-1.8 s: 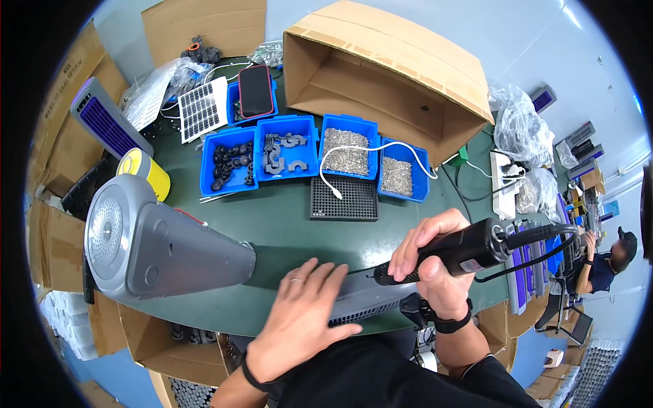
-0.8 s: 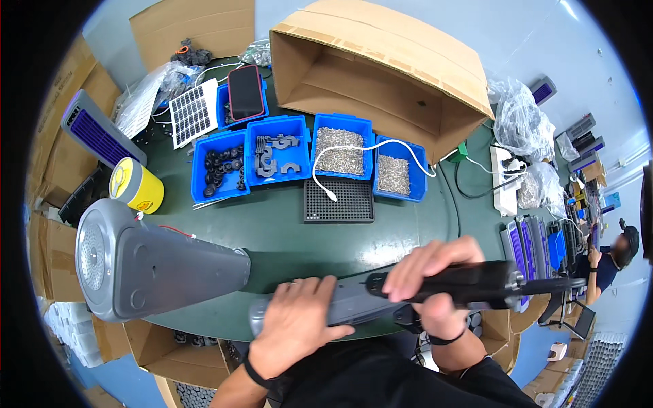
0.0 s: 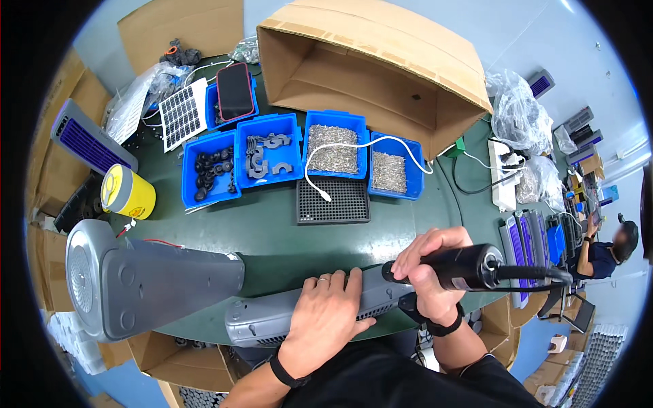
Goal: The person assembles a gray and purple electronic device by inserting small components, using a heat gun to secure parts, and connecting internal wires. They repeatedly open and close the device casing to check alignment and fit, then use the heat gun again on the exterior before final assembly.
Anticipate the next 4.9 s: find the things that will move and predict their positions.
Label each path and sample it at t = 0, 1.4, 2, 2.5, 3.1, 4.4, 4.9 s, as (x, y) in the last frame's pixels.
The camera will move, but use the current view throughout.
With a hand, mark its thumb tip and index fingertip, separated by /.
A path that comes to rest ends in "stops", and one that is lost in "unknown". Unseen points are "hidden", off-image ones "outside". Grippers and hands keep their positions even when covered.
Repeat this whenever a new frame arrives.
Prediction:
black electric screwdriver: (449, 268) (462, 241) stops
assembled gray and purple tower fan: (324, 309) (352, 303) (350, 288) (349, 289) (533, 364) (503, 334) (503, 334)
gray fan body with rotor and wires: (158, 283) (158, 283) (158, 283) (158, 283) hidden (177, 284) (289, 320)
left hand: (369, 323)/(353, 273) (286, 346)/(289, 299) (244, 279)/(274, 279) (243, 280)/(275, 280) (367, 363)/(380, 338) (129, 280)/(63, 220) (266, 371)/(148, 268)
right hand: (403, 271)/(426, 245) (442, 254)/(440, 234) (426, 289)/(424, 256) (423, 292)/(421, 257) (549, 383)/(569, 355) (539, 285)/(550, 280) (433, 270)/(437, 241)

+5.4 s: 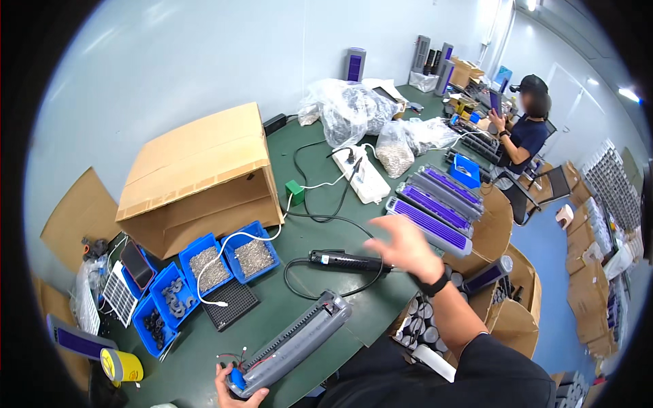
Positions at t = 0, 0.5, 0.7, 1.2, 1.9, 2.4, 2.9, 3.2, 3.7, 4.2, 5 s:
gray fan body with rotor and wires: (291, 345) (293, 343) (294, 342) (264, 367) stops
gray front cover with purple grille: (431, 226) (426, 226) (426, 226) (345, 365) (333, 309) (333, 280) (311, 304) (314, 324) (316, 335) stops
left hand: (264, 390)/(227, 367) (266, 389)/(221, 357) (264, 392)/(212, 360) (323, 388)/(326, 373) (270, 357)/(285, 350) (281, 356)/(279, 351) (248, 364)/(249, 360) (261, 366)/(264, 367) (267, 369)/(271, 372) (268, 370)/(269, 374) (261, 367)/(254, 361)
right hand: (373, 248)/(376, 226) (421, 246)/(430, 218) (423, 247)/(430, 214) (383, 379)/(348, 355) (307, 398)/(269, 316) (296, 354)/(278, 289) (283, 376)/(251, 312) (286, 384)/(253, 319) (283, 393)/(246, 331) (284, 395)/(252, 335) (282, 393)/(258, 330)

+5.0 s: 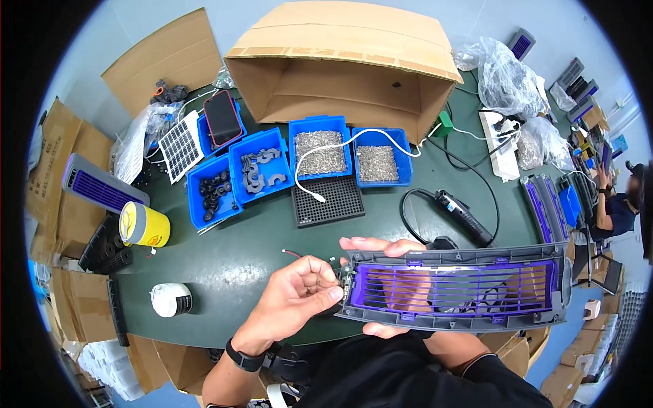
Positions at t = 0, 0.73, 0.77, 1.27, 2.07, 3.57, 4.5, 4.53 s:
gray front cover with purple grille: (456, 289) (462, 293) (464, 292) (468, 294) (455, 315) (396, 361) (437, 320) (436, 314)
left hand: (339, 293)/(334, 281) (336, 279)/(330, 257) (334, 276)/(330, 255) (325, 273)/(327, 258) (329, 277)/(327, 275) (330, 301)/(327, 297) (285, 271)/(291, 272) (286, 270)/(293, 270)
right hand: (367, 338)/(389, 254) (372, 337)/(398, 253) (373, 336)/(401, 254) (374, 335)/(405, 259) (362, 335)/(393, 264) (336, 337)/(342, 305) (338, 342)/(354, 271) (341, 340)/(355, 268)

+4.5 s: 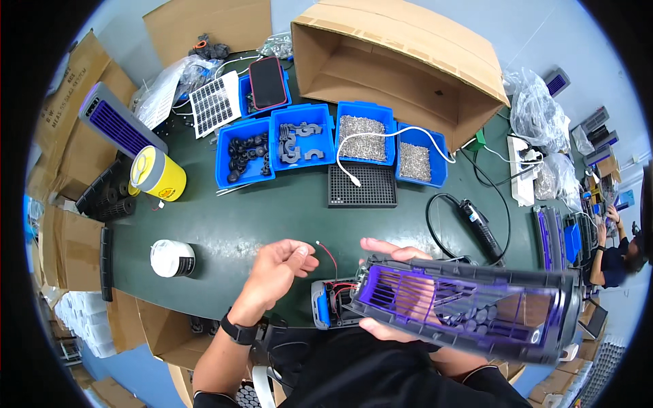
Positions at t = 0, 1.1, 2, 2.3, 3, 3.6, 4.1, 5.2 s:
gray fan body with rotor and wires: (342, 301) (342, 301) hidden hidden hidden hidden (373, 275) (342, 233)
gray front cover with purple grille: (461, 308) (462, 280) (465, 285) (462, 292) (463, 298) (463, 296) (293, 180) (346, 265)
white USB charging cable: (390, 134) (390, 134) (390, 134) (390, 134) (390, 134) (390, 134) (390, 134) (417, 168)
left hand: (307, 247)/(312, 249) (342, 284)/(343, 280) (337, 284)/(346, 284) (333, 289)/(344, 288) (340, 288)/(344, 291) (364, 292)/(359, 269) (324, 273)/(301, 246) (349, 282)/(346, 243)
right hand: (362, 325)/(392, 253) (382, 336)/(391, 256) (373, 340)/(387, 261) (370, 345)/(380, 268) (370, 349)/(377, 277) (385, 323)/(381, 259) (400, 293)/(385, 256) (412, 231)/(410, 229)

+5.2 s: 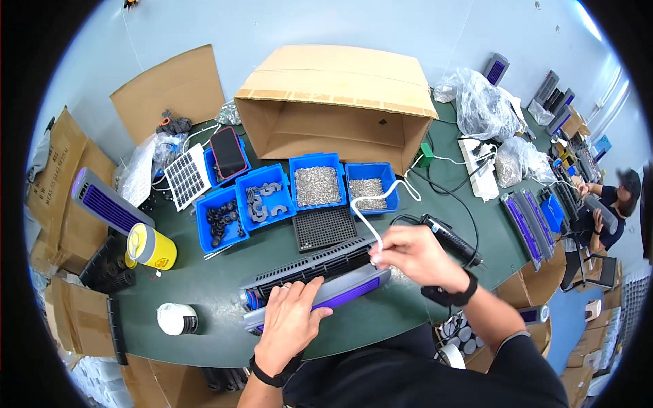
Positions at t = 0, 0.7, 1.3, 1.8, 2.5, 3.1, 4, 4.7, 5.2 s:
gray fan body with rotor and wires: (316, 272) (316, 272) (316, 272) (316, 272) (316, 272) (316, 272) (316, 272) (392, 294) (391, 249)
gray front cover with purple grille: (324, 298) (319, 300) (323, 297) (323, 303) (333, 311) (334, 311) (334, 309) (488, 278) (510, 115)
white USB charging cable: (367, 200) (374, 215) (428, 205) (336, 182) stops
left hand: (331, 312)/(320, 280) (330, 304)/(323, 279) (330, 306)/(323, 279) (333, 316)/(328, 291) (344, 321)/(340, 294) (345, 320)/(340, 293) (343, 320)/(339, 293) (372, 329)/(423, 269) (384, 263)/(348, 190)
right hand: (372, 256)/(372, 255) (390, 268)/(386, 265) (394, 236)/(393, 229) (378, 283)/(378, 276) (397, 287)/(394, 283) (394, 287)/(392, 282) (393, 294)/(397, 265) (498, 301)/(484, 272) (522, 110)/(503, 104)

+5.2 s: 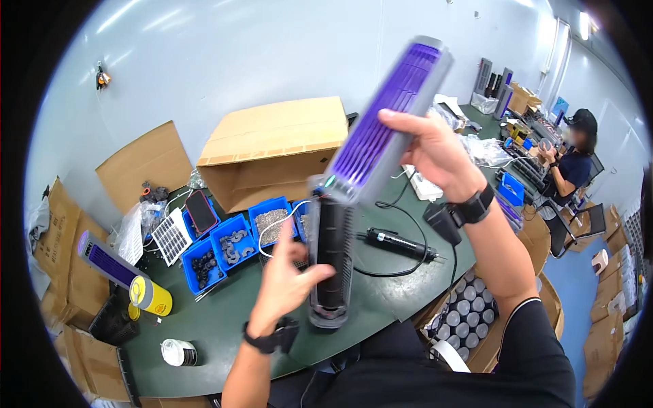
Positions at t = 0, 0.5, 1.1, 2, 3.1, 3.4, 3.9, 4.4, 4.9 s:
gray fan body with rotor and wires: (331, 260) (306, 290) (339, 280) (263, 337) (240, 325) (245, 326) (274, 328) (301, 331) (302, 311)
gray front cover with purple grille: (386, 122) (362, 174) (343, 163) (292, 262) (274, 303) (272, 303) (273, 304) (302, 352) hidden
left hand: (328, 272)/(290, 222) (276, 295)/(267, 271) (251, 295)/(230, 264) (294, 345)/(218, 272) (280, 354)/(220, 278) (280, 342)/(229, 281) (235, 317)/(220, 292) (230, 331)/(225, 321) (246, 300)/(238, 315)
right hand: (392, 114)/(381, 116) (376, 138)/(351, 136) (357, 129)/(338, 131) (302, 307)/(251, 253) (286, 364)/(260, 283) (286, 364)/(259, 282) (338, 349)/(312, 297) (357, 348)/(344, 296) (346, 266)/(346, 266)

